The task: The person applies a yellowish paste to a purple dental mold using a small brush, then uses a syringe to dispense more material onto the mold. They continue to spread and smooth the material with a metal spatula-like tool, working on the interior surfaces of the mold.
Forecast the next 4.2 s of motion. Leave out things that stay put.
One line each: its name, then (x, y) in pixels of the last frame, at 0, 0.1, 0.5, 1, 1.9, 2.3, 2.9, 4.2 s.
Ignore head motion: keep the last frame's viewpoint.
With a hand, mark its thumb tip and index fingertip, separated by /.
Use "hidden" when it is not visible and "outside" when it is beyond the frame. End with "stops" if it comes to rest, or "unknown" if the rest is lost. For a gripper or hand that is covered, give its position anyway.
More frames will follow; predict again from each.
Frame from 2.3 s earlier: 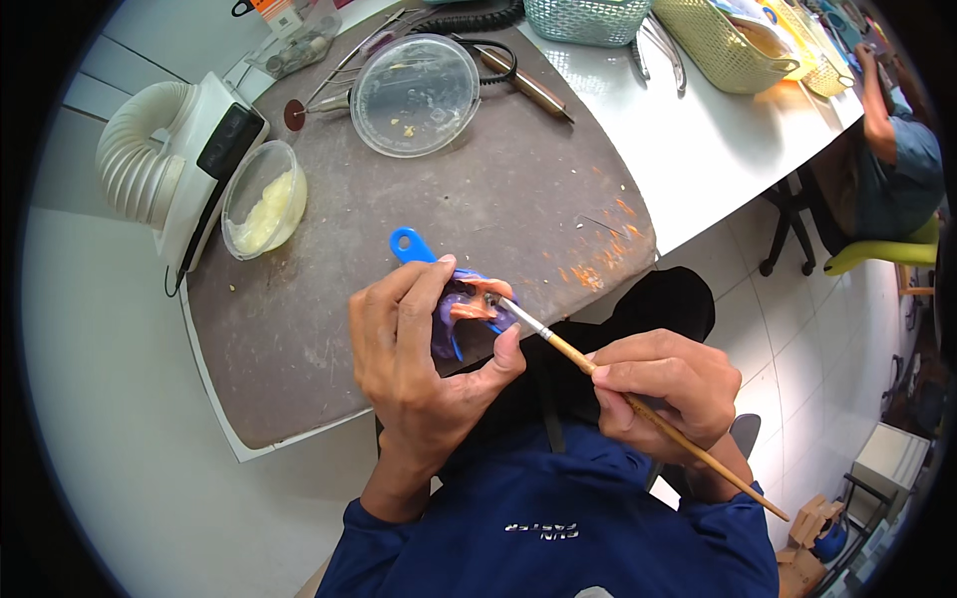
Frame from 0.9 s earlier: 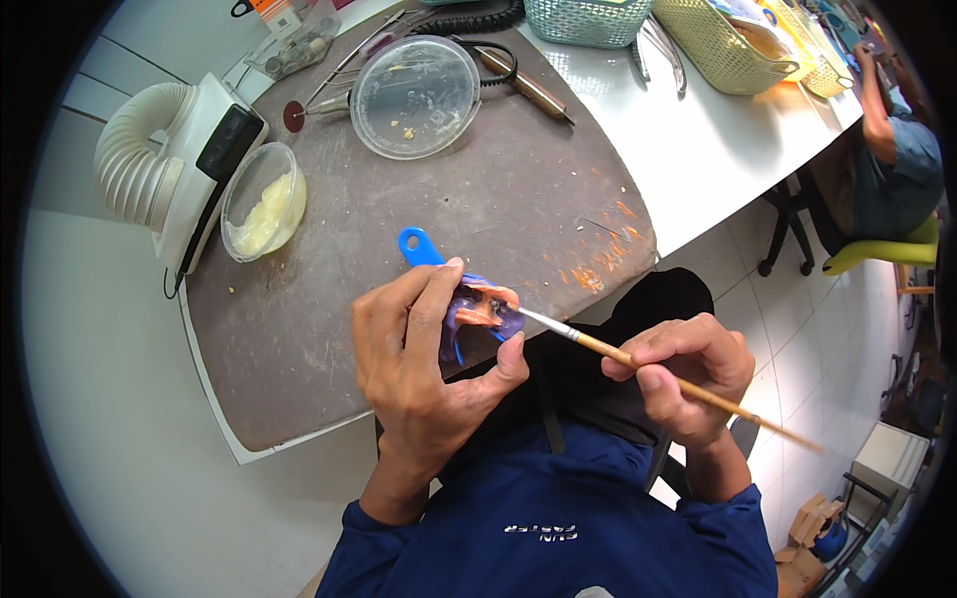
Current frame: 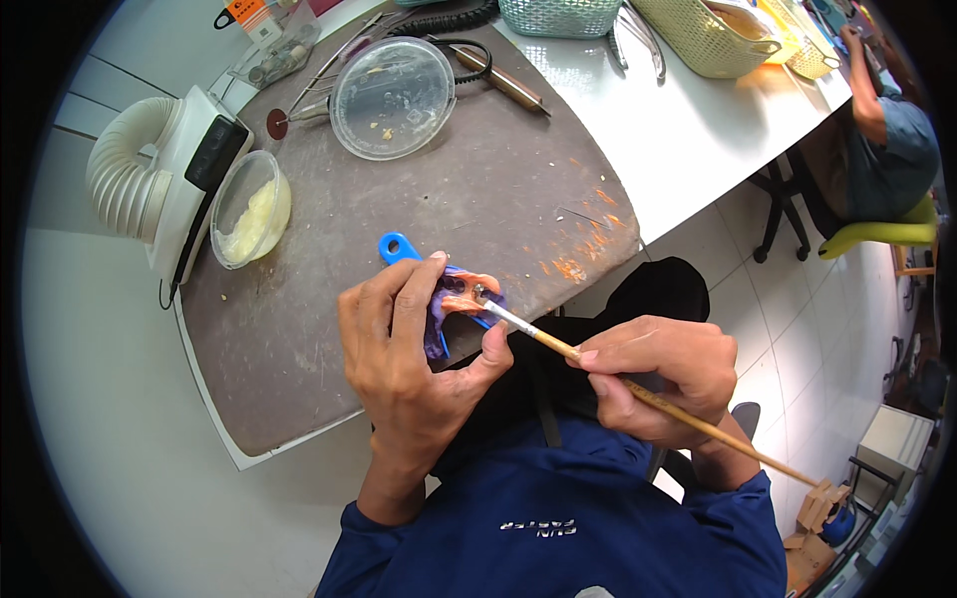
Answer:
wooden-handled brush: (648, 396) (651, 383) (652, 371) (677, 362) (694, 365) (672, 372) (679, 408) (700, 373)
left hand: (481, 322)/(441, 260) (480, 322)/(443, 260) (478, 322)/(434, 258) (494, 326)/(461, 297) (487, 325)/(440, 271) (482, 326)/(446, 247) (479, 326)/(447, 243) (492, 327)/(438, 278)
right hand: (589, 369)/(590, 356) (598, 364)/(595, 349) (602, 357)/(595, 342) (666, 382)/(671, 350) (616, 345)/(600, 322) (609, 353)/(599, 338) (615, 362)/(594, 344) (618, 353)/(600, 334)

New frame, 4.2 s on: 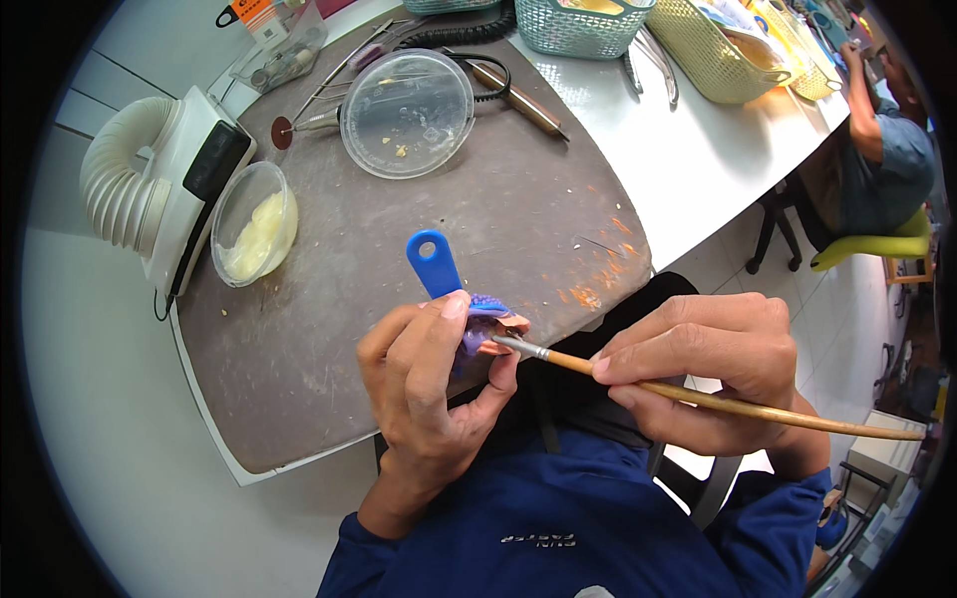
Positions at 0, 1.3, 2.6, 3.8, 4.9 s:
purple dental mold in blue tray: (477, 321) (476, 324) (466, 319) (501, 309) (499, 312)
wooden-handled brush: (710, 401) (689, 441) (657, 433) (701, 393) (714, 405)
left hand: (505, 350)/(462, 310) (501, 356)/(460, 316) (500, 345)/(437, 279) (505, 329)/(494, 294) (508, 347)/(484, 306)
right hand: (633, 381)/(620, 365) (602, 405)/(610, 393) (601, 387)/(602, 377) (638, 375)/(626, 355) (643, 382)/(615, 366)

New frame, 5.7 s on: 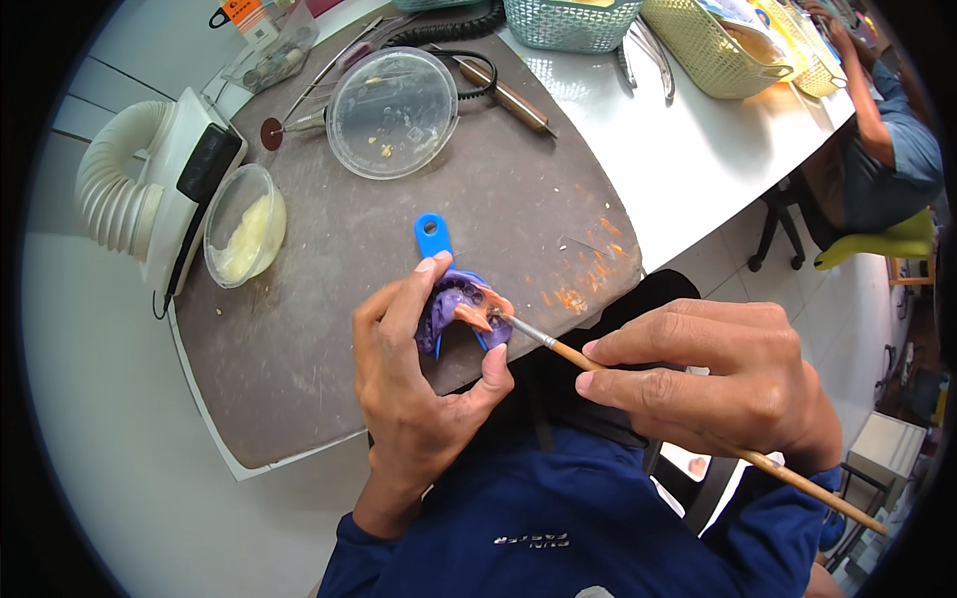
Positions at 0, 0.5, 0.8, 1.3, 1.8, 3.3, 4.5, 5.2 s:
wooden-handled brush: (691, 425) (673, 447) (672, 436) (660, 412) (666, 424) (705, 409) (653, 408) (677, 394)
left hand: (487, 342)/(430, 262) (482, 340)/(423, 255) (488, 337)/(421, 251) (483, 336)/(420, 254) (487, 337)/(423, 260) (489, 336)/(459, 281) (487, 341)/(434, 276) (489, 337)/(442, 272)
right hand: (630, 388)/(597, 374) (607, 390)/(588, 376) (596, 383)/(588, 372) (590, 379)/(586, 364) (587, 383)/(588, 369) (622, 378)/(594, 365) (598, 381)/(589, 369) (619, 364)/(607, 355)

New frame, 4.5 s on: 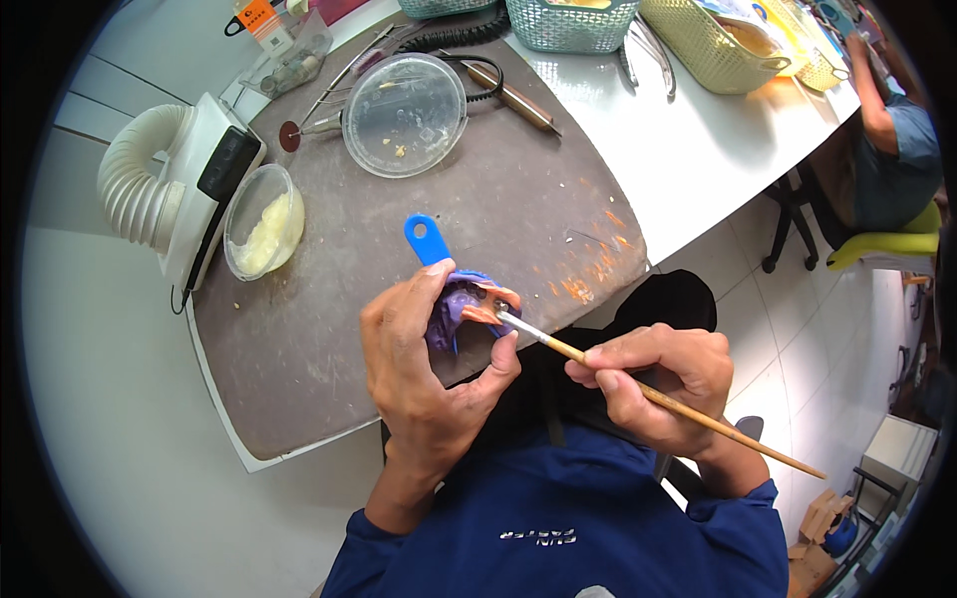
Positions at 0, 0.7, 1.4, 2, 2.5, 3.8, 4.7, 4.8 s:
purple dental mold in blue tray: (468, 302) (473, 297) (479, 295) (479, 289) (455, 268) (448, 261) stops
wooden-handled brush: (661, 399) (682, 384) (717, 369) (734, 346) (561, 102) (319, 127) stops
white cartridge dispensing gun: hidden hidden hidden hidden (202, 5) outside (926, 221) (838, 304)
yellow and orange mixing tip: hidden hidden hidden hidden outside hidden outside (574, 100)
left hand: (498, 332)/(447, 265) (501, 328)/(454, 261) (503, 327)/(462, 260) (501, 326)/(457, 252) (494, 320)/(468, 284) (174, 555)/(238, 585) (414, 401)/(385, 358) (462, 392)/(445, 334)
right hand: (606, 371)/(597, 358) (626, 352)/(613, 341) (628, 334)/(597, 320) (651, 320)/(626, 309) (560, 18)/(598, 86) outside (764, 265)/(735, 166) (715, 349)/(698, 244)

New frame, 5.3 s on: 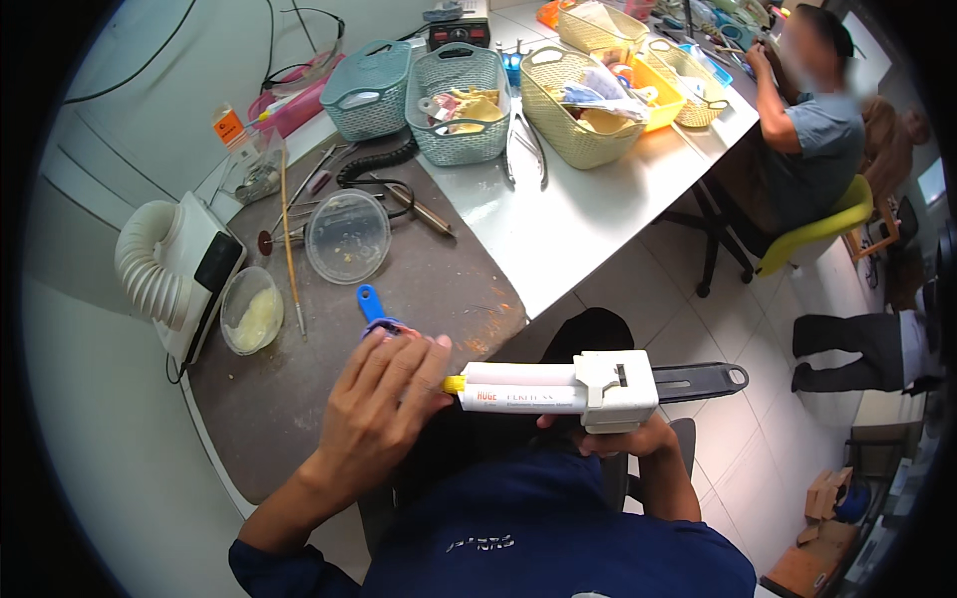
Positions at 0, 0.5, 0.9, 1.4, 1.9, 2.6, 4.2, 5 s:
white cartridge dispensing gun: (601, 390) (783, 373) (742, 390) (688, 415) (627, 422) (623, 358) (639, 400) (627, 381)
yellow and orange mixing tip: (449, 384) (724, 244) (596, 315) (483, 386) (447, 418) hidden (408, 258) (408, 258)
left hand: (446, 395)/(444, 339) (651, 326)/(655, 265) (601, 336)/(639, 292) (499, 400)/(504, 387) (448, 442)/(450, 427) (504, 340)/(520, 312) (580, 322)/(609, 304) (568, 316)/(593, 297)
right hand: (586, 443)/(562, 386) (731, 410)/(734, 356) (684, 442)/(678, 393) (614, 471)/(588, 423) (583, 466)/(550, 443) (617, 417)/(584, 369) (614, 402)/(619, 371) (604, 388)/(604, 376)

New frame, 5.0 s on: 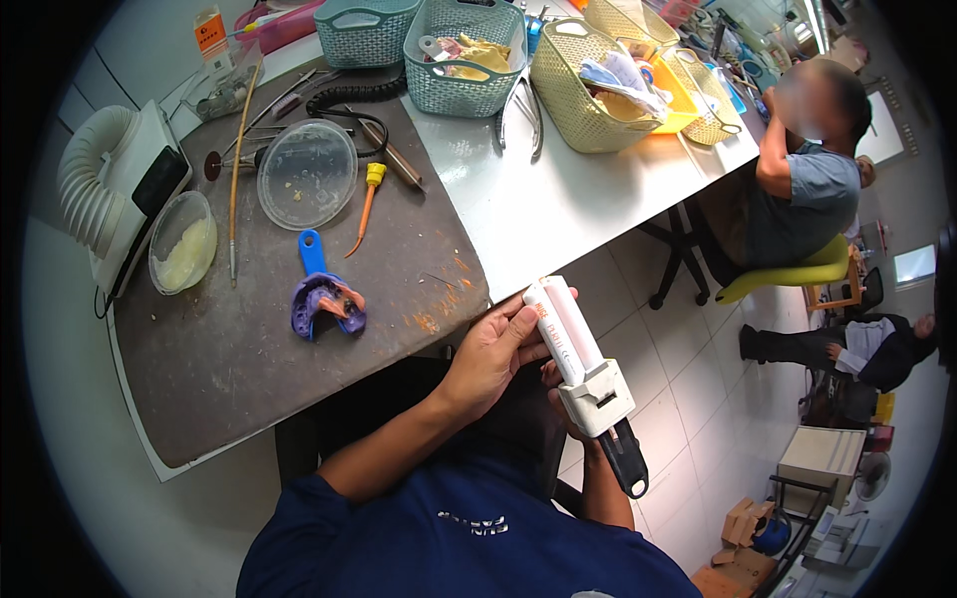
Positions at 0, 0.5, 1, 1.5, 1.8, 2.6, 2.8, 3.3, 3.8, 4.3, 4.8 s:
white cartridge dispensing gun: (592, 390) (594, 389) (594, 390) (594, 389) (594, 385) (618, 381) (617, 371) (618, 364) stops
right hand: (553, 386)/(554, 373) (553, 391)/(556, 367) (563, 399)/(560, 366) (564, 397)/(559, 365) (563, 387)/(563, 366) (572, 388)/(581, 383) (570, 377)/(581, 365) (571, 369)/(577, 350) (574, 372)/(578, 349) (574, 367)/(581, 363) (574, 365)/(580, 363)

